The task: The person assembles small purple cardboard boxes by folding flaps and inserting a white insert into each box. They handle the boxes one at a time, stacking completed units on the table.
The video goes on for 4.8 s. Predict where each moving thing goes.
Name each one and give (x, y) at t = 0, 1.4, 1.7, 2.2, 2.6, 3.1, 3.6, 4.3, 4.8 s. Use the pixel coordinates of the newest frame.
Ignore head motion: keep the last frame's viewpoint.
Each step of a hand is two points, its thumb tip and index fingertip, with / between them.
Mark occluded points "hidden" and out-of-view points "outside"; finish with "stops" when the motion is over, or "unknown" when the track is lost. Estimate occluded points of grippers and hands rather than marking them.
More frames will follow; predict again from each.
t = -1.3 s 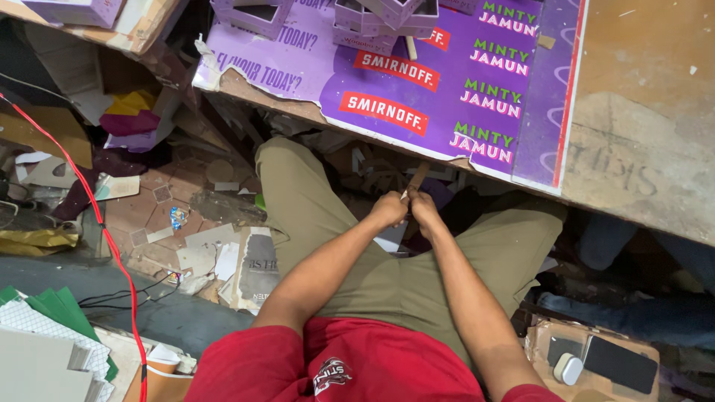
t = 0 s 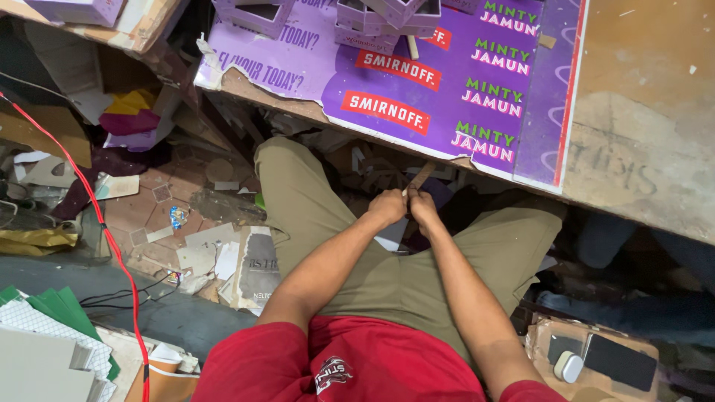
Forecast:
flat wooden stick: (419, 179) (407, 177) (411, 192) (417, 197) (423, 203) hidden hidden hidden hidden
left hand: (407, 197)/(400, 203) (403, 201)/(399, 196) (392, 213)/(390, 208) (398, 226)/(400, 221) (408, 228)/(405, 220) (418, 237)/(414, 232) (421, 231)/(415, 228) (426, 220)/(420, 223) (435, 216)/(423, 217)
right hand: (411, 182)/(402, 198) (402, 186)/(396, 193) (404, 191)/(398, 202) (411, 190)/(409, 200) (416, 187)/(411, 200) (426, 197)/(419, 203) (463, 209)/(459, 208) (449, 186)/(450, 197) (447, 192)/(452, 201)

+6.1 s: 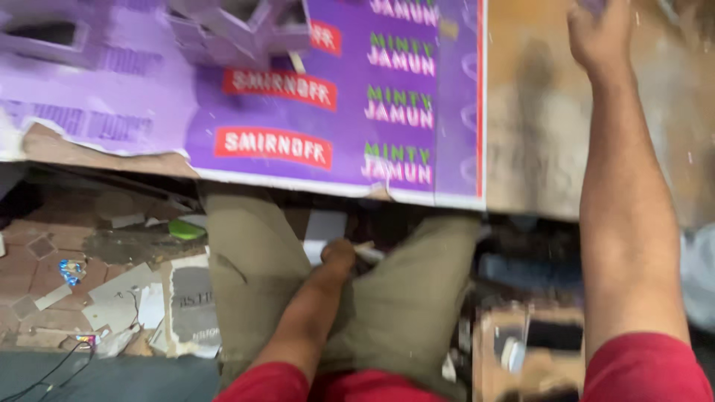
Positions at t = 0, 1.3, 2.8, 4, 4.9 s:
flat wooden stick: (362, 248) hidden hidden (365, 131) (353, 74)
small purple cardboard box: (592, 6) (486, 70) (406, 80) (425, 58) (389, 106)
left hand: (350, 251)/(347, 250) (367, 247)/(361, 240) (320, 112)/(339, 82) (343, 139)/(359, 119) (332, 101)/(349, 73)
right hand: (574, 16)/outside (447, 74)/(456, 55) (397, 113)/(382, 39) (391, 105)/(376, 37) (387, 95)/(380, 82)

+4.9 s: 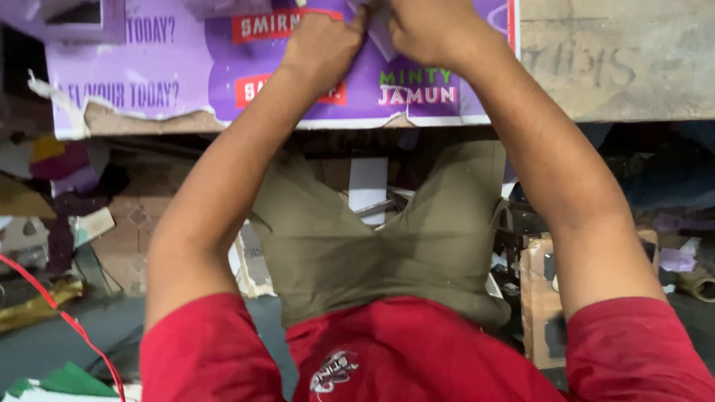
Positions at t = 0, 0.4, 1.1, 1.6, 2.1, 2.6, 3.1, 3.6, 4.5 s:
flat wooden stick: (362, 11) (375, 96) (385, 82) (394, 69) (401, 92) (408, 112) (328, 25) hidden hidden
small purple cardboard box: (387, 25) (384, 37) (387, 45) (389, 47) (381, 46) (383, 41) (371, 61) (364, 80) (361, 92)
left hand: (345, 45)/(358, 10) (352, 122)/(362, 94) (322, 67)/(338, 20) (380, 104)/(385, 70) (321, 29)/(314, 7) (391, 133)/(390, 104) (312, 66)/(310, 23) (361, 92)/(381, 54) (359, 74)/(358, 57)
right hand: (399, 25)/(390, 13) (409, 10)/(417, 6) (381, 108)/(408, 72) (390, 99)/(413, 70) (383, 104)/(411, 74) (384, 101)/(410, 73) (374, 90)/(372, 89) (410, 83)/(385, 88) (401, 90)/(378, 88)

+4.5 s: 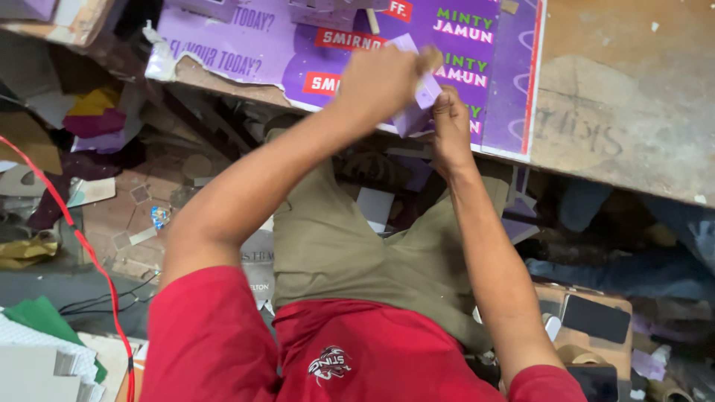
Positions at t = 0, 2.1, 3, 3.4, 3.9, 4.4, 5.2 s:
flat wooden stick: hidden (323, 55) (323, 55) (323, 55) (323, 55) (323, 55) (336, 62)
small purple cardboard box: (412, 86) (453, 58) (453, 58) (453, 58) (453, 58) (453, 58) (449, 64)
teal water bottle: hidden hidden (585, 116) (608, 113) hidden hidden hidden
right hand: (442, 92)/(421, 93) (365, 153)/(414, 118) (562, 121)/(640, 94) (557, 170)/(588, 150) unknown

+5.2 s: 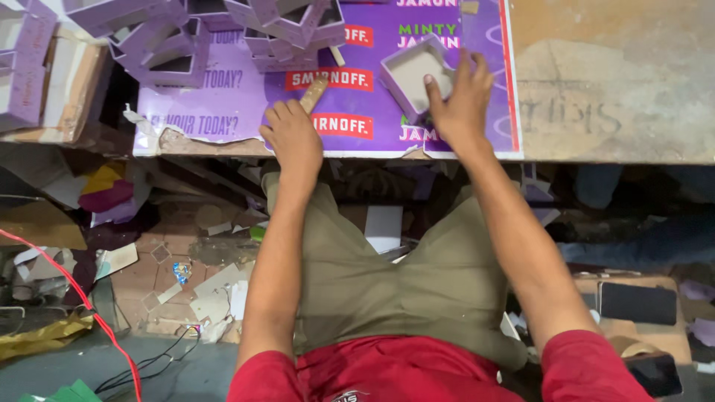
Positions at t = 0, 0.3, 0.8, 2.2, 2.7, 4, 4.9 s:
flat wooden stick: (308, 99) (354, 104) (352, 105) (391, 133) (347, 89) (356, 128) hidden
small purple cardboard box: (419, 78) (412, 84) (375, 104) (378, 101) (381, 106) (379, 114) hidden
left hand: (301, 118)/(297, 110) (341, 132)/(340, 117) (334, 133)/(342, 103) (370, 165)/(380, 134) (322, 116)/(334, 86) (351, 146)/(346, 114) unknown
right hand: (422, 88)/(456, 56) (447, 72)/(446, 67) (400, 108)/(392, 87) (410, 88)/(413, 83) (368, 147)/(397, 138) (373, 165)/(401, 144) (374, 166)/(399, 119)

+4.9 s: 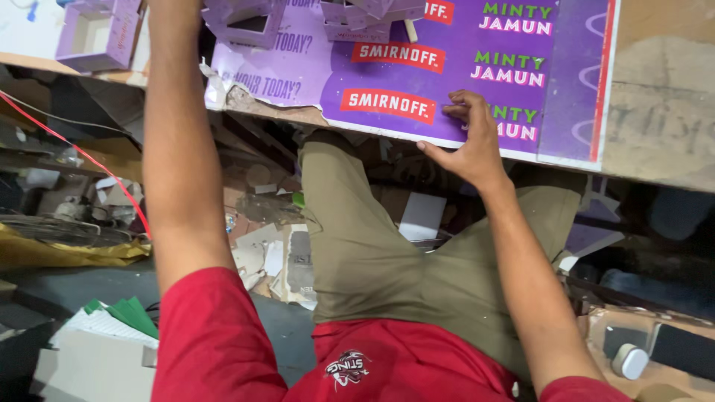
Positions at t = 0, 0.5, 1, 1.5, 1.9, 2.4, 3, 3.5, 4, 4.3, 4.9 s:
flat wooden stick: hidden hidden hidden (277, 77) (284, 58) (329, 106) (387, 167) (390, 167) (389, 161) (393, 160) (438, 121)
small purple cardboard box: hidden hidden hidden hidden hidden outside outside outside (461, 98) (445, 114) (500, 63)
right hand: (419, 146)/(455, 98) (420, 147)/(451, 101) (423, 143)/(448, 98) (432, 145)/(451, 114) (376, 194)/(375, 178) (386, 189)/(380, 166) (419, 243)/(418, 237) outside (544, 83)/(531, 64) (482, 114)/(498, 89) (532, 92)/(509, 30)

